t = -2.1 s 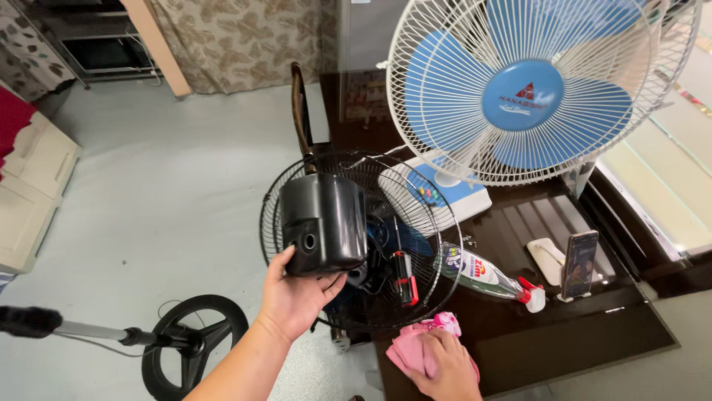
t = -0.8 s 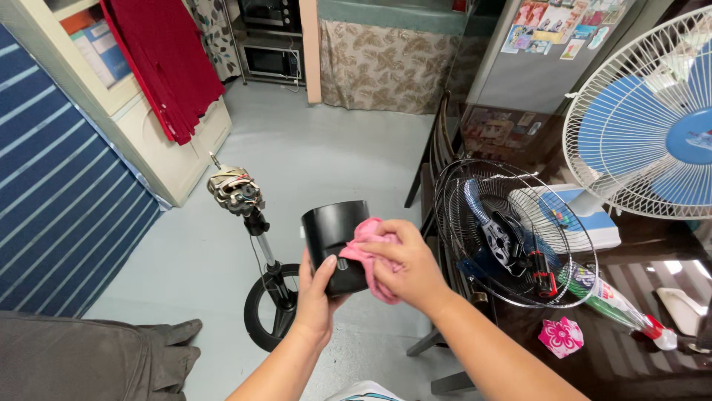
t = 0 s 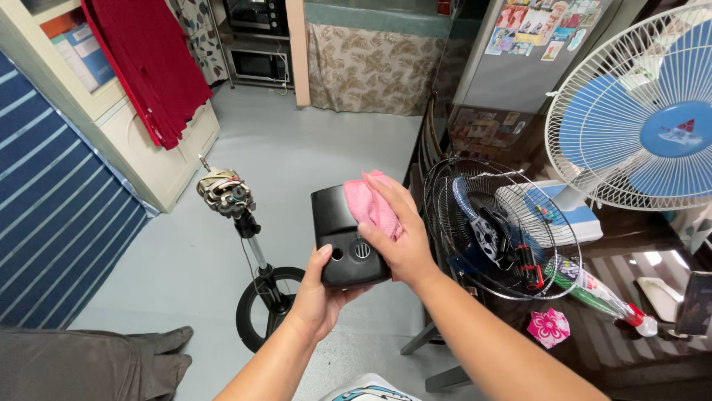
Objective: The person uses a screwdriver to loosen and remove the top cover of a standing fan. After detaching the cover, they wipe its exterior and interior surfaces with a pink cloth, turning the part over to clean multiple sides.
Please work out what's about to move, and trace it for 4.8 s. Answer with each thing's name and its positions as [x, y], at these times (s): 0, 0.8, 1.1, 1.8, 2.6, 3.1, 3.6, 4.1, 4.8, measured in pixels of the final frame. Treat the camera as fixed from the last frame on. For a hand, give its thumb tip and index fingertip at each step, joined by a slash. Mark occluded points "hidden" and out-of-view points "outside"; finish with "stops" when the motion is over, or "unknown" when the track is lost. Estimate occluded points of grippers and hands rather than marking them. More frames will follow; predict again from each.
black plastic fan motor cover: [348, 236] [337, 260] [318, 244] [323, 245] [331, 254] [341, 262] [356, 240] [328, 227] [354, 244]
pink cloth: [372, 205] [364, 203] [349, 216] [347, 243] [327, 194] [377, 228] [384, 209] [367, 209] [378, 218]
left hand: [327, 246]/[336, 229] [279, 215]/[311, 220] [267, 199]/[284, 231] [282, 203]/[279, 244] [285, 206]/[295, 235] [287, 213]/[299, 229] [357, 242]/[301, 205] [303, 226]/[312, 206] [331, 245]/[312, 218]
right hand: [372, 222]/[376, 184] [354, 182]/[347, 177] [357, 211]/[359, 166] [360, 260]/[353, 244] [338, 222]/[320, 194] [369, 200]/[350, 201] [374, 172]/[378, 173] [364, 197]/[361, 163] [358, 186]/[362, 185]

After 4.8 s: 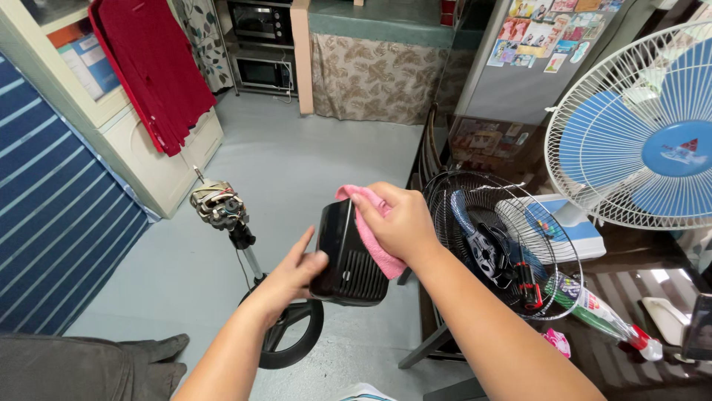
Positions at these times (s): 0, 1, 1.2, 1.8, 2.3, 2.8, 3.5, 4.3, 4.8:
black plastic fan motor cover: [349, 254] [337, 239] [341, 240] [310, 221] [317, 226] [309, 213] [310, 211] [305, 202] [304, 201]
pink cloth: [374, 228] [375, 200] [384, 210] [348, 232] [400, 247] [382, 242] [339, 219] [357, 256] [364, 266]
left hand: [326, 254]/[309, 225] [292, 240]/[329, 242] [289, 238]/[334, 239] [273, 228]/[314, 222] [266, 229]/[307, 220] [264, 221]/[308, 203] [273, 217]/[318, 194] [263, 215]/[300, 198] [259, 216]/[298, 192]
right hand: [354, 195]/[359, 195] [371, 180]/[363, 174] [382, 183]/[368, 180] [348, 254]/[341, 214] [388, 219]/[385, 202] [380, 217]/[375, 198] [362, 258]/[342, 228] [345, 257]/[343, 241] [352, 258]/[354, 247]

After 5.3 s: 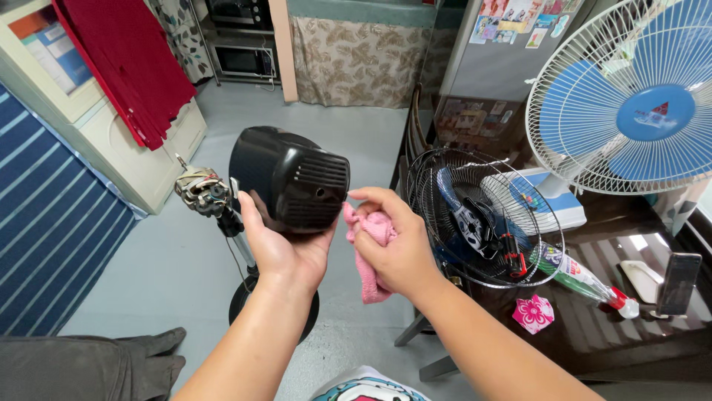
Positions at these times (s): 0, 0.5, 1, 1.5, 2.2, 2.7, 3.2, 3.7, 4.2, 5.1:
black plastic fan motor cover: [289, 180] [299, 187] [281, 195] [359, 229] [337, 206] [320, 208] [329, 228] [323, 234] [316, 231] [328, 199]
pink cloth: [372, 245] [377, 218] [315, 194] [404, 200] [345, 250] [371, 221] [385, 263] [367, 263] [346, 262] [334, 243]
left hand: [235, 194]/[277, 174] [251, 196]/[293, 175] [257, 206]/[304, 180] [339, 258]/[284, 178] [331, 256]/[311, 191] [321, 231]/[289, 189] [310, 245]/[315, 219] [288, 236]/[303, 216] [279, 216]/[317, 224] [312, 194]/[325, 203]
right hand: [356, 231]/[353, 202] [357, 194]/[358, 182] [319, 227]/[309, 207] [418, 176]/[385, 171] [344, 254]/[342, 234] [343, 229]/[343, 205] [363, 218]/[351, 210] [356, 274]/[341, 269] [365, 314]/[345, 263] [353, 263]/[335, 236]

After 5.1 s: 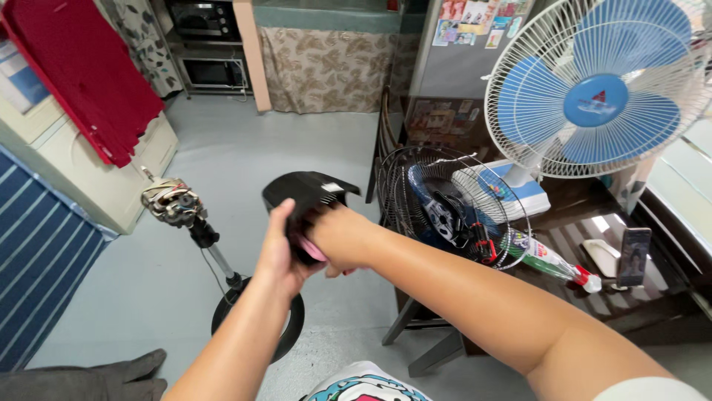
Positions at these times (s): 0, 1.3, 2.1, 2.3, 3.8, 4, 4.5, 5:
black plastic fan motor cover: [305, 206] [285, 209] [288, 220] [274, 221] [281, 218] [270, 241] [294, 245] [289, 225]
pink cloth: [313, 248] [323, 208] [303, 254] [313, 233] [339, 214] [334, 216] [374, 267] [377, 222]
left hand: [287, 202]/[302, 210] [237, 221]/[285, 209] [233, 209]/[272, 198] [227, 212]/[267, 200] [276, 221]/[308, 213] [282, 228]/[322, 228] [300, 226]/[333, 235] [220, 218]/[276, 205]
right hand: [332, 267]/[313, 241] [329, 169]/[312, 184] [332, 278]/[307, 276] [344, 226]/[309, 219] [340, 193]/[322, 176] [334, 189]/[317, 182] [341, 229]/[336, 224] [371, 181]/[361, 189]

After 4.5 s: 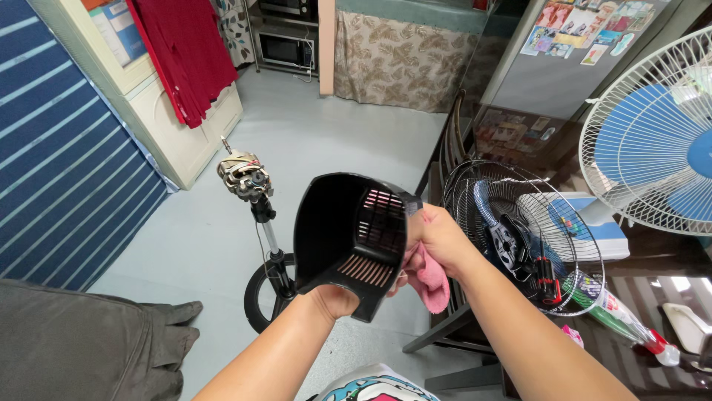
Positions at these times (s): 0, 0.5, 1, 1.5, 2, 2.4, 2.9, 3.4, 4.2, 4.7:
black plastic fan motor cover: [354, 241] [351, 219] [315, 192] [311, 196] [329, 203] [345, 204] [356, 235] [370, 218] [395, 203] [372, 225]
pink cloth: [429, 278] [446, 233] [381, 230] [357, 289] [379, 308] [407, 311] [415, 248] [427, 258] [452, 255] [443, 235]
left hand: [368, 223]/[400, 239] [288, 200]/[341, 196] [250, 204]/[306, 174] [246, 194]/[298, 171] [268, 200]/[309, 182] [287, 192]/[331, 180] [343, 241]/[301, 173] [381, 268]/[337, 174] [368, 264]/[387, 196] [375, 271]/[347, 192]
right hand: [401, 231]/[396, 226] [448, 189]/[434, 196] [394, 250]/[388, 227] [353, 293]/[346, 287] [363, 294]/[359, 297] [368, 258]/[358, 249] [420, 212]/[416, 202] [409, 213]/[412, 198] [417, 251]/[432, 167] [438, 197]/[442, 185]

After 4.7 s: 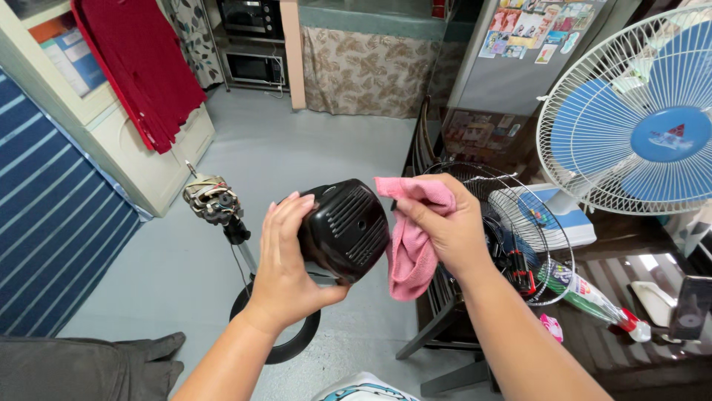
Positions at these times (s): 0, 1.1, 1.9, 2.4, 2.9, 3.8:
black plastic fan motor cover: [339, 231] [343, 236] [354, 239] stops
pink cloth: [411, 234] [408, 237] [423, 236] [423, 242] [414, 251] [425, 249]
left hand: [348, 275]/[310, 201] [343, 286]/[325, 205] [358, 290]/[345, 210] [355, 286]/[353, 207] [350, 282]/[358, 213] [350, 290]/[340, 209]
right hand: [403, 197]/[405, 185] [402, 214]/[404, 201] [404, 228]/[421, 214] [414, 220]/[405, 203] [407, 245]/[395, 221] [415, 226]/[401, 207]

